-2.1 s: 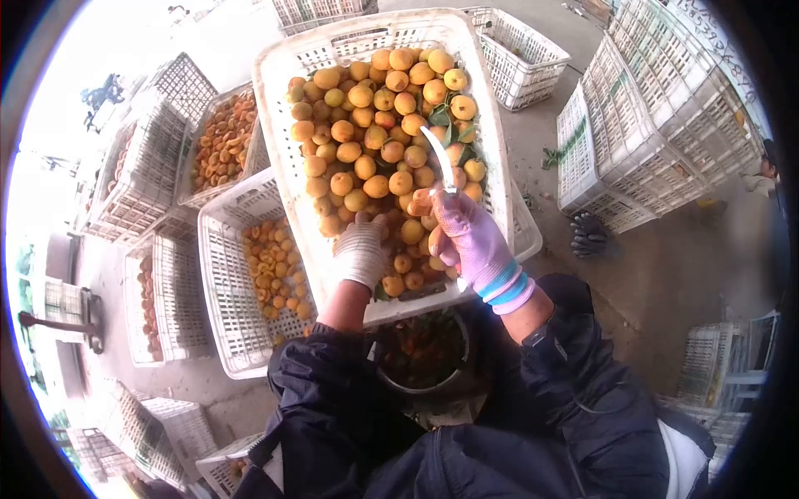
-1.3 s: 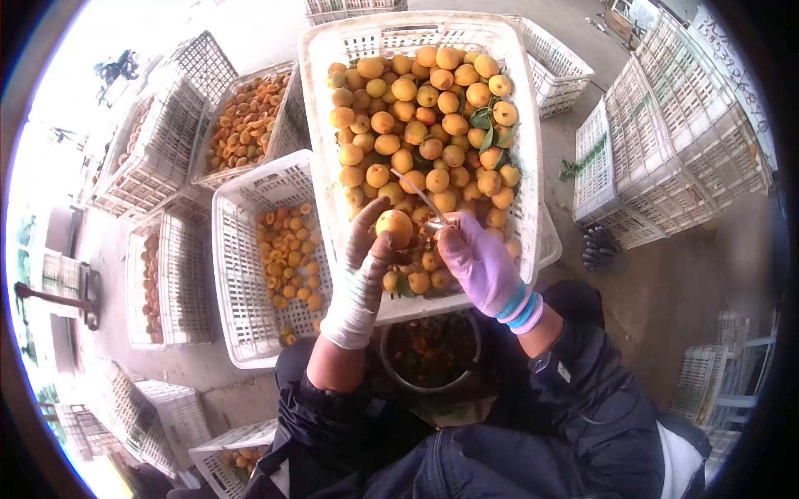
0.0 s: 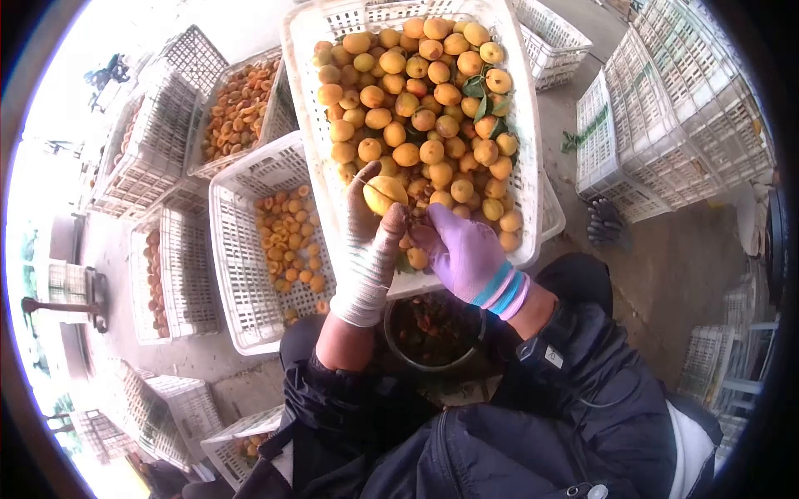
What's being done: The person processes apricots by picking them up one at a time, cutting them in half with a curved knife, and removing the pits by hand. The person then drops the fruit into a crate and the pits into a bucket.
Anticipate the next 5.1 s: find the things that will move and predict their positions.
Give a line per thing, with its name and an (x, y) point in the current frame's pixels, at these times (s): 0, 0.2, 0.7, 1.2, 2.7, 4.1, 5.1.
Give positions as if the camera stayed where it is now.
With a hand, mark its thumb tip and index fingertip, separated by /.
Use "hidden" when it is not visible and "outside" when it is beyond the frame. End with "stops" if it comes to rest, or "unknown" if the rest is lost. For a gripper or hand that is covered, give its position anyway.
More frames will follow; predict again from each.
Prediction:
curved knife with red handle: (417, 215) (412, 219) (414, 222) (445, 203) (439, 191) (433, 212) (507, 166)
yellow apricot: (385, 195) (381, 200) (381, 201) (359, 202) (418, 231) (406, 255) hidden
left hand: (403, 195)/(381, 157) (367, 189)/(376, 168) (354, 193)/(397, 174) (324, 191)/(378, 185) (404, 194)/(436, 208) (396, 197)/(425, 212) (394, 227)/(395, 204)
right hand: (416, 222)/(434, 221) (407, 226)/(425, 222) (417, 235)/(429, 223) (428, 224)/(444, 209) (432, 214)/(420, 193) (424, 229)/(419, 205) (492, 182)/(485, 188)

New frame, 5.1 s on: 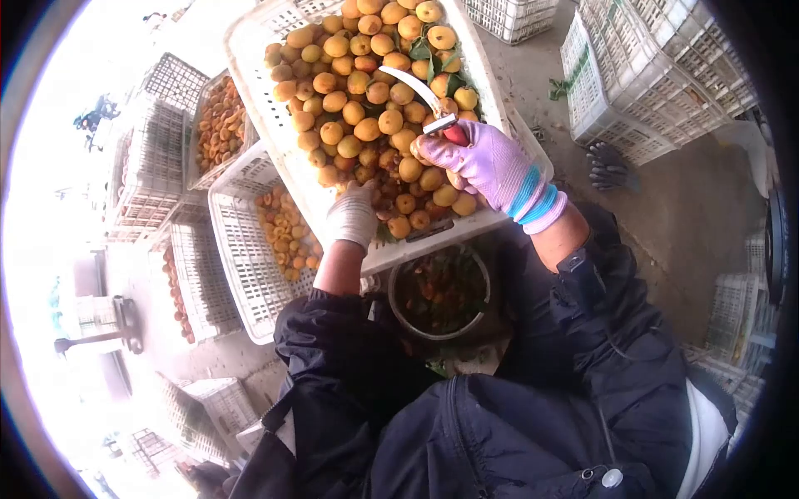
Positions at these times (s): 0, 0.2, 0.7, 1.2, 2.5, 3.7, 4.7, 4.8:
curved knife with red handle: (441, 120) (435, 124) (377, 143) (360, 186) (376, 181) (363, 165) (377, 139) (379, 142)
yellow apricot: hidden (367, 175) (341, 181) (323, 182) (335, 176) (348, 192) (367, 175) (369, 177)
left hand: (372, 201)/(370, 179) (379, 181)/(365, 157) (339, 183)/(337, 158) (332, 183)/(320, 153) (343, 169)/(326, 146) (342, 186)/(347, 158) (318, 178)/(343, 170) (322, 178)/(343, 169)
right hand: (424, 139)/(425, 146) (418, 136)/(420, 141) (377, 146)/(372, 159) (359, 192)/(376, 189) (378, 196)/(384, 181) (351, 182)/(354, 163) (372, 161)/(355, 155) (371, 158)/(357, 158)

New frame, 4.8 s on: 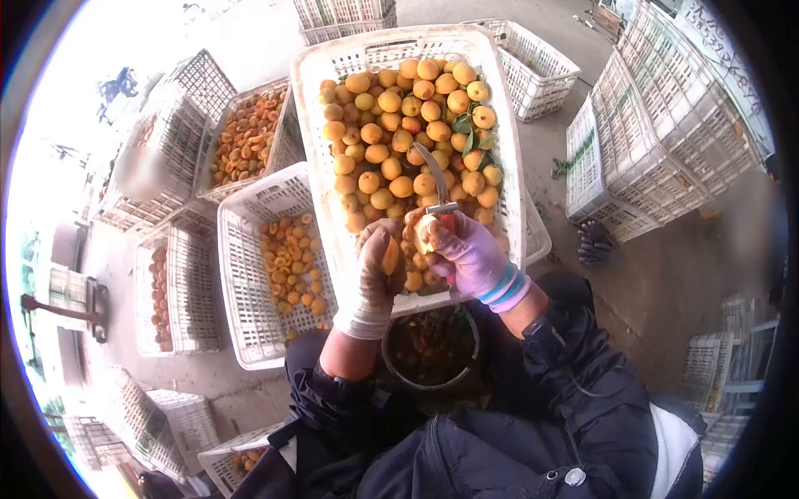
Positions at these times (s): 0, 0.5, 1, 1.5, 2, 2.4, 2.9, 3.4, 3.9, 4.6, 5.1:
curved knife with red handle: (443, 206) (424, 224) (418, 232) (413, 241) (432, 308) (445, 272) (458, 235) (468, 205) (412, 236) (410, 249) (405, 242)
yellow apricot: (424, 233) (415, 243) (468, 198) (393, 244) (421, 278) hidden hidden hidden hidden hidden hidden
yellow apricot: hidden hidden hidden hidden hidden hidden hidden (401, 215) (373, 218) (392, 230) (381, 229)
left hand: (381, 225)/(395, 220) (417, 247)/(409, 220) (406, 253)/(399, 237) (381, 256)/(393, 250) (380, 270)/(375, 258) (425, 282)/(405, 269) (438, 272)/(420, 259) (412, 223)/(393, 190) (381, 220)/(372, 193) (373, 222)/(389, 197) (361, 222)/(381, 199)
right hand: (437, 219)/(418, 215) (409, 245)/(411, 222) (467, 184)/(461, 186) (406, 251)/(400, 243) (436, 306)/(433, 288) (425, 425)/(416, 389) (427, 429)/(410, 388) (471, 213)/(462, 212) (413, 242)/(423, 235) (423, 257)/(426, 236) (413, 254)/(421, 240)

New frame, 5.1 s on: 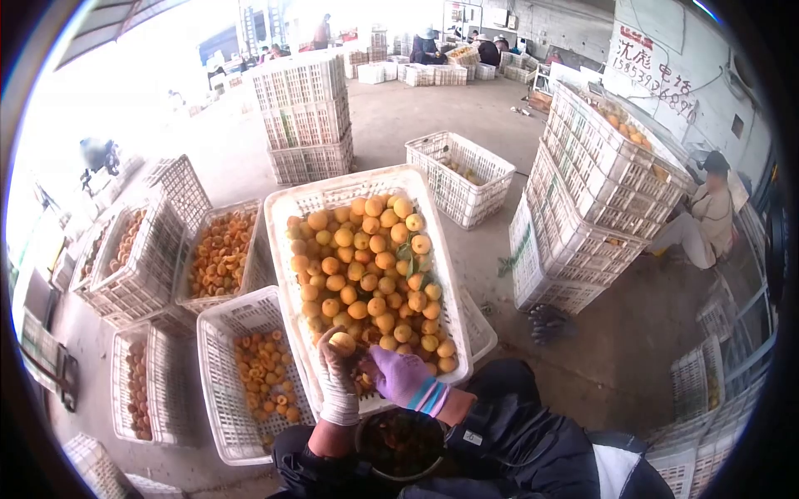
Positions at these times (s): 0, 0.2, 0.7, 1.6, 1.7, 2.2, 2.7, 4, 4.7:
curved knife with red handle: (362, 353) (370, 353) (361, 366) (362, 355) (367, 340) (387, 317) (376, 333) (406, 307) (413, 310)
yellow apricot: (342, 344) (346, 340) (312, 343) (361, 362) (361, 361) (349, 363) (370, 358) hidden hidden
left hand: (326, 340)/(340, 321) (360, 342)/(343, 317) (286, 337)/(318, 322) (342, 338)/(372, 331) (335, 336)/(365, 329) (327, 339)/(364, 350) (365, 342)/(384, 355) (311, 361)/(299, 339) (382, 370)/(379, 349)
right hand: (369, 362)/(375, 351) (377, 363)/(379, 349) (372, 370)/(378, 358) (361, 357)/(362, 341) (363, 357)/(366, 337) (383, 327)/(369, 317) (371, 353)/(367, 331) (398, 314)/(393, 314) (410, 310)/(404, 321)

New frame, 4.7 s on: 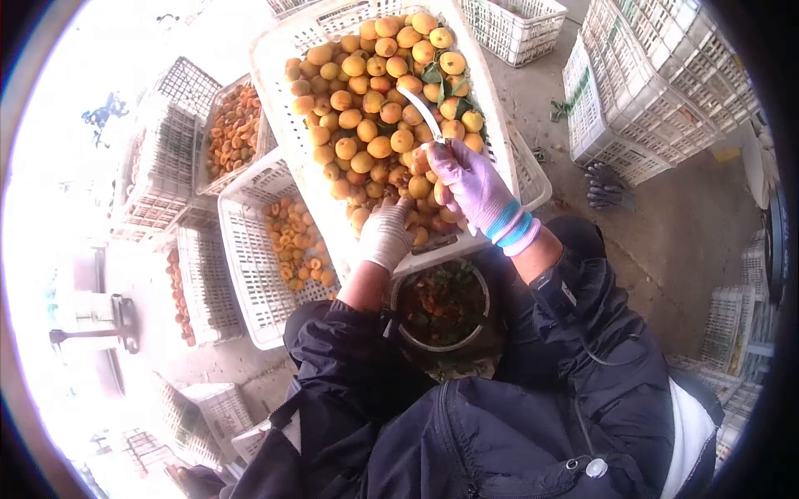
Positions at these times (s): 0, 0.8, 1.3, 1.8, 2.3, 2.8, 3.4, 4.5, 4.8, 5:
curved knife with red handle: (439, 140) (396, 180) (376, 201) (385, 206) (383, 203) (384, 199) (370, 217) (408, 162) (399, 163) (399, 169)
yellow apricot: hidden (346, 186) (340, 189) (353, 192) (353, 192) (354, 191) (328, 197) (379, 206) (374, 208) (373, 222)
left hand: (413, 222)/(409, 196) (340, 188)/(343, 160) (348, 194)/(335, 164) (368, 197)/(344, 166) (367, 195)/(352, 161) (370, 192)/(350, 161) (294, 195)/(341, 173) (347, 186)/(389, 184) (346, 187)/(377, 186) (343, 185)/(387, 190)
right hand: (435, 139)/(429, 155) (396, 192)/(403, 191) (377, 212)/(388, 199) (383, 215)/(395, 201) (383, 212)/(395, 201) (386, 216)/(394, 203) (387, 223)/(393, 208) (401, 163)/(382, 169) (390, 178)/(374, 175) (385, 189)/(375, 178)

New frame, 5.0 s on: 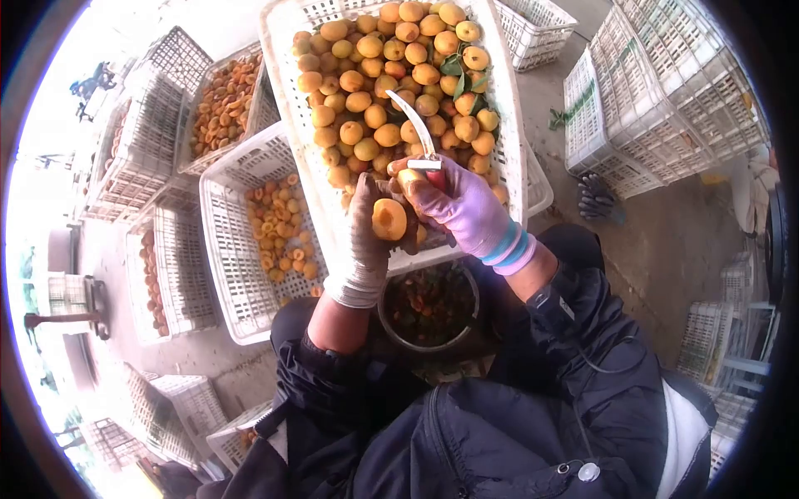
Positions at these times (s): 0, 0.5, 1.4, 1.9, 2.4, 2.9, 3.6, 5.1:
curved knife with red handle: (428, 160) (442, 148) (463, 135) (469, 137) (399, 185) (396, 190) (397, 197) (418, 189)
yellow apricot: hidden hidden hidden (423, 196) (354, 178) (355, 180) (365, 186) (325, 179)
left hand: (361, 171)/(404, 182) (430, 199)/(429, 204) (391, 212)/(372, 212) (432, 205)/(427, 171) (364, 175)/(349, 152) (366, 185)/(347, 145) (389, 191)/(361, 146) (290, 175)/(341, 152)
right hand: (414, 179)/(397, 167) (419, 160)/(410, 153) (451, 146)/(440, 149) (472, 140)/(456, 154) (404, 192)/(414, 190) (402, 197)/(409, 193) (400, 207)/(410, 198) (406, 206)/(419, 183)

